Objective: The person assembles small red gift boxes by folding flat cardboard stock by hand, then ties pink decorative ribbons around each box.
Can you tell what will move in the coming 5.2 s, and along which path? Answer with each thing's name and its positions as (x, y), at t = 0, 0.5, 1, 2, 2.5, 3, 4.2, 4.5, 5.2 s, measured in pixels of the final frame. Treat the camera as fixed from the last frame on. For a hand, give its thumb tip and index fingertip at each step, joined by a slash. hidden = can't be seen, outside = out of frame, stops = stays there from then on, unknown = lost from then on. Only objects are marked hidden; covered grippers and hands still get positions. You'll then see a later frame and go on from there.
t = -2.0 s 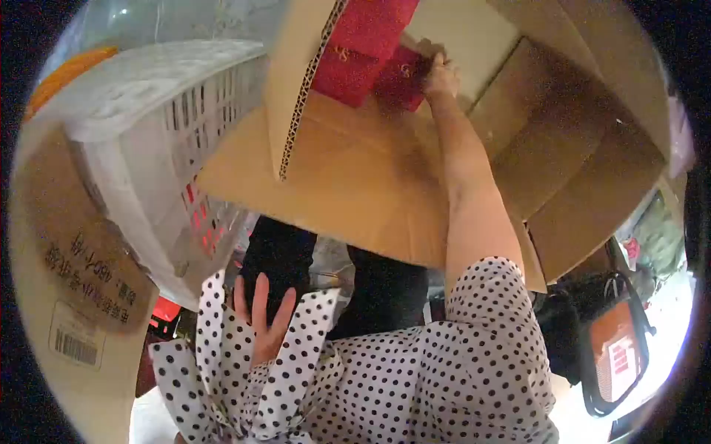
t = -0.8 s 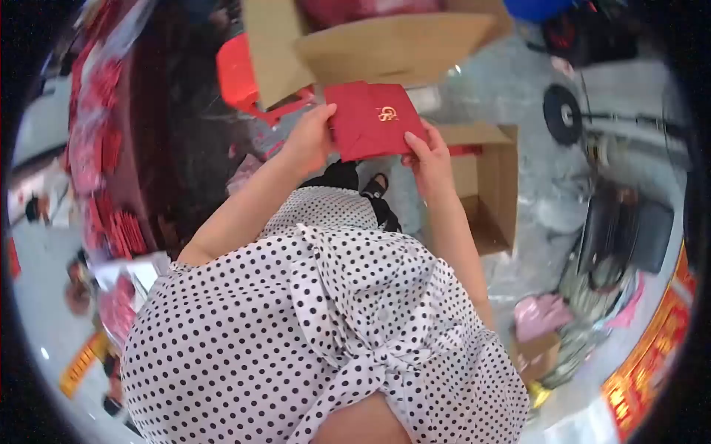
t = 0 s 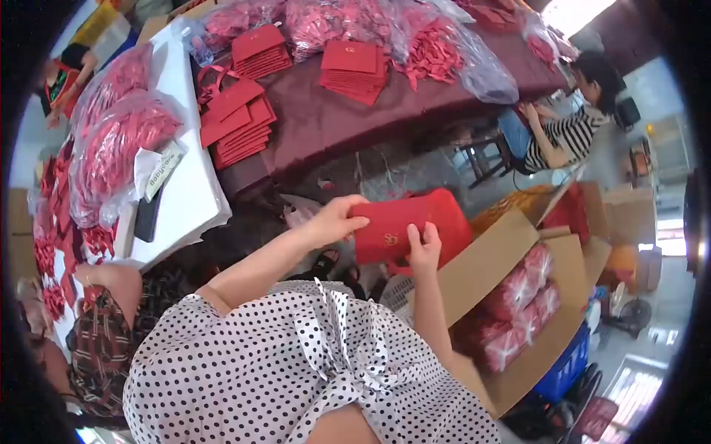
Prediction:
red paper gift bag with gold logo: (391, 230) (361, 111) (345, 55) (360, 78) (363, 82) (378, 107) (342, 78) stops
stack of flat red paper bags: (353, 71) (353, 71) (353, 71) (376, 75) (368, 90) (382, 118) (357, 103) stops
left hand: (381, 232)/(390, 219) (356, 128)/(358, 130) (321, 32)/(312, 41) (343, 53)/(328, 45) (363, 62)/(349, 52) (362, 60)/(347, 49) (341, 47)/(330, 45) (406, 153)/(405, 155) (374, 160)/(369, 160)
right hand: (414, 230)/(421, 219) (390, 111)/(408, 79) (364, 46)/(368, 47) (413, 61)/(420, 69) (410, 65)/(415, 67) (433, 16)/(433, 17) (408, 70)/(407, 71) (413, 66)/(412, 67) (414, 79)/(416, 79)

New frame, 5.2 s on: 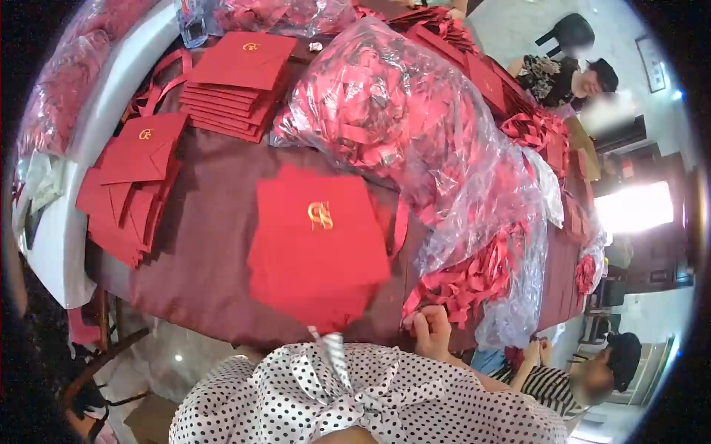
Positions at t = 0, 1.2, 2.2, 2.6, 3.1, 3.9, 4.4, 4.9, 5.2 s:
red paper gift bag with gold logo: (322, 231) (323, 204) (343, 293) (326, 300) (341, 294) (340, 294) (341, 296) (333, 326) (348, 302)
pink ribbon: (413, 302) (397, 301) (420, 283) (404, 284) (399, 285) (395, 279) (377, 269) (373, 297) (368, 249)
left hand: (300, 316)/(297, 308) (334, 170)/(312, 141) (363, 267)/(353, 253) (346, 271)/(343, 263) (366, 266)/(360, 263) (361, 262)/(361, 259) (361, 261)/(357, 257) (362, 270)/(359, 271) (340, 233)/(340, 240)
right hand: (414, 317)/(416, 318) (410, 256)/(401, 249) (407, 277)/(413, 273) (386, 276)/(389, 269) (386, 282)/(389, 278) (381, 274)/(385, 270) (366, 269)/(373, 268) (375, 286)/(388, 271) (384, 292)/(394, 269)

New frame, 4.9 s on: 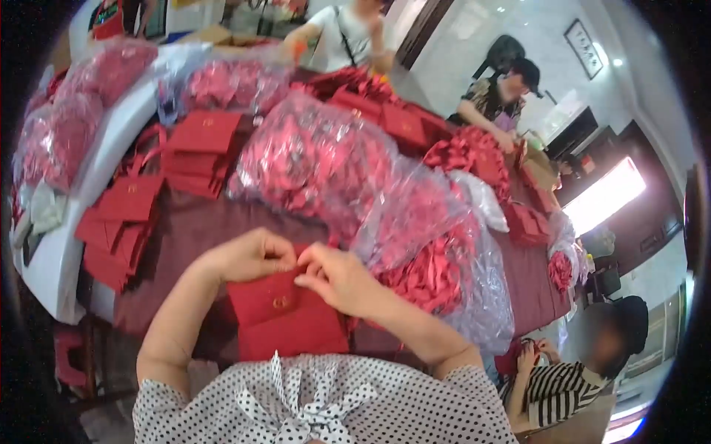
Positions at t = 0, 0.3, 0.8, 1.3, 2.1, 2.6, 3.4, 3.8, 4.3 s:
red paper gift bag with gold logo: (287, 316) (300, 295) (301, 286) (307, 276) (298, 294) (291, 296) (292, 300) (292, 302) (299, 313)
pink ribbon: (306, 266) (296, 226) (341, 257) (378, 294) (316, 293) (305, 299) (306, 303) (305, 274) (306, 273)
left hand: (295, 247)/(294, 249) (273, 214)/(273, 219) (271, 264)/(265, 256) (277, 249)/(254, 250) (277, 243)/(290, 251) (272, 257)/(280, 262) (280, 254)/(277, 260) (282, 260)/(273, 262) (281, 289)/(279, 287)
right hand: (306, 257)/(314, 242) (316, 265)/(321, 242) (341, 276)/(341, 232) (458, 356)/(443, 351) (300, 261)/(299, 253) (308, 271)/(298, 257) (300, 265)/(298, 262) (294, 276)/(292, 266) (301, 298)/(305, 278)

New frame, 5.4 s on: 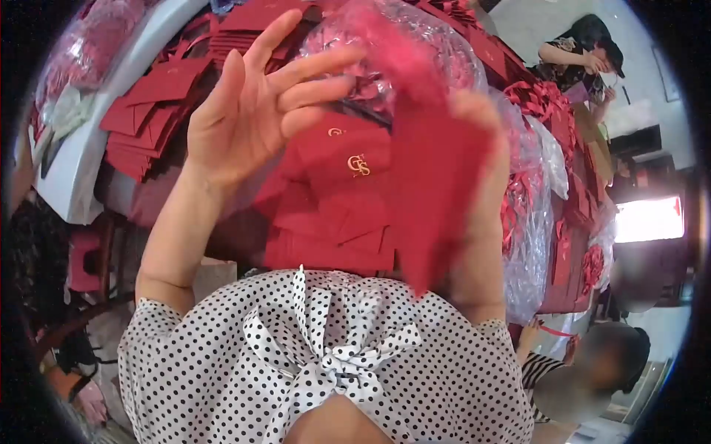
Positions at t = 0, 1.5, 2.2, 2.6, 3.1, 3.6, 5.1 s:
red paper gift bag with gold logo: (433, 189) (367, 198) (347, 200) (342, 204) (333, 234) (349, 221) (359, 201)
pink ribbon: (394, 50) (366, 120) (348, 120) (343, 121) (320, 152) (352, 132) (354, 127)
pink ribbon: hidden (441, 235) (402, 165) (365, 154) (421, 202) (365, 163) (428, 182)
left hand: (232, 66)/(286, 53) (355, 144)/(354, 141) (351, 153)/(352, 149) (350, 160)/(349, 155) (343, 153)/(343, 153) (347, 151)/(353, 153) (335, 167)/(304, 163)
right hand: (395, 167)/(410, 163) (424, 231)/(425, 227) (380, 156)/(387, 151) (372, 159)/(380, 156) (368, 170)/(366, 161) (364, 173)/(368, 157) (483, 279)/(486, 250)

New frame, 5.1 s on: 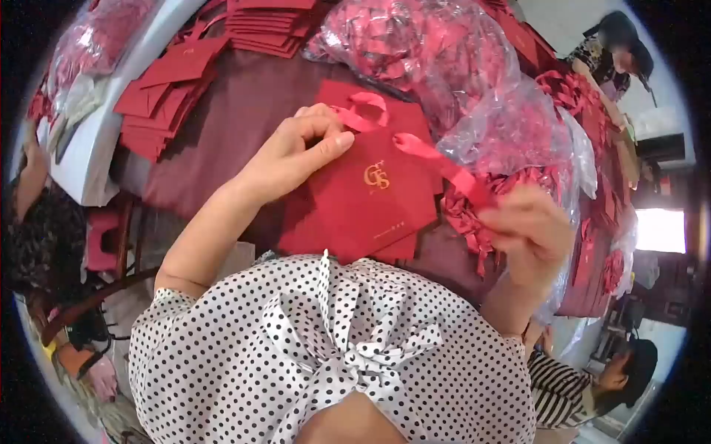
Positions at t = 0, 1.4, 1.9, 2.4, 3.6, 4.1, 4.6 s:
red paper gift bag with gold logo: (372, 189) (364, 215) (356, 219) (354, 224) (377, 228) (379, 207) (307, 118)
pink ribbon: (364, 111) (369, 118) (354, 116) (366, 118) (403, 142) (359, 121) hidden
pink ribbon: (442, 166) (397, 181) (380, 180) (378, 150) (371, 181) (341, 156) hidden
left hand: (346, 153)/(313, 150) (340, 158)/(324, 166) (332, 166)/(316, 163) (312, 179)/(310, 171) (337, 155)/(336, 145) (295, 117)/(289, 116) (189, 84)/(239, 59)
right hand: (502, 275)/(507, 242) (355, 180)/(357, 171) (335, 181)/(346, 167) (320, 205)/(331, 184) (348, 212)/(342, 196) (372, 213)/(373, 197) (337, 109)/(344, 98)

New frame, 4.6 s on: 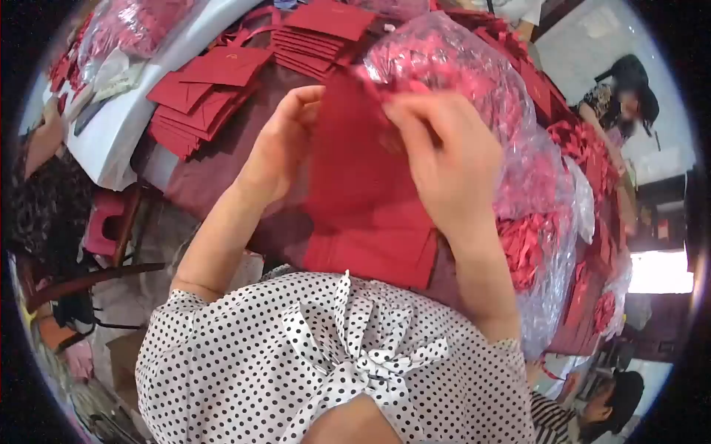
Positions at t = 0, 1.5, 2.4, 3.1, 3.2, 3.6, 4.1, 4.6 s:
red paper gift bag with gold logo: (355, 150) (296, 129) stops
red paper gift bag with gold logo: hidden (420, 222) (407, 228) (407, 232) (405, 233) (400, 230) (407, 226) (412, 230)
pink ribbon: hidden (478, 256) (450, 207) (445, 206) (445, 206) (422, 192) (439, 234) (450, 244)
left hand: (277, 92)/(320, 82) (403, 186)/(401, 165) (409, 188)/(408, 184) (410, 191)/(416, 185) (408, 192)/(415, 186) (408, 191)/(404, 184) (406, 192)/(406, 181) (413, 186)/(419, 172)
right hand: (415, 160)/(425, 154) (500, 251)/(502, 242) (434, 193)/(438, 192) (432, 200)/(436, 196) (432, 201)/(436, 197) (432, 201)/(433, 191) (418, 191)/(420, 178) (428, 193)/(433, 185)

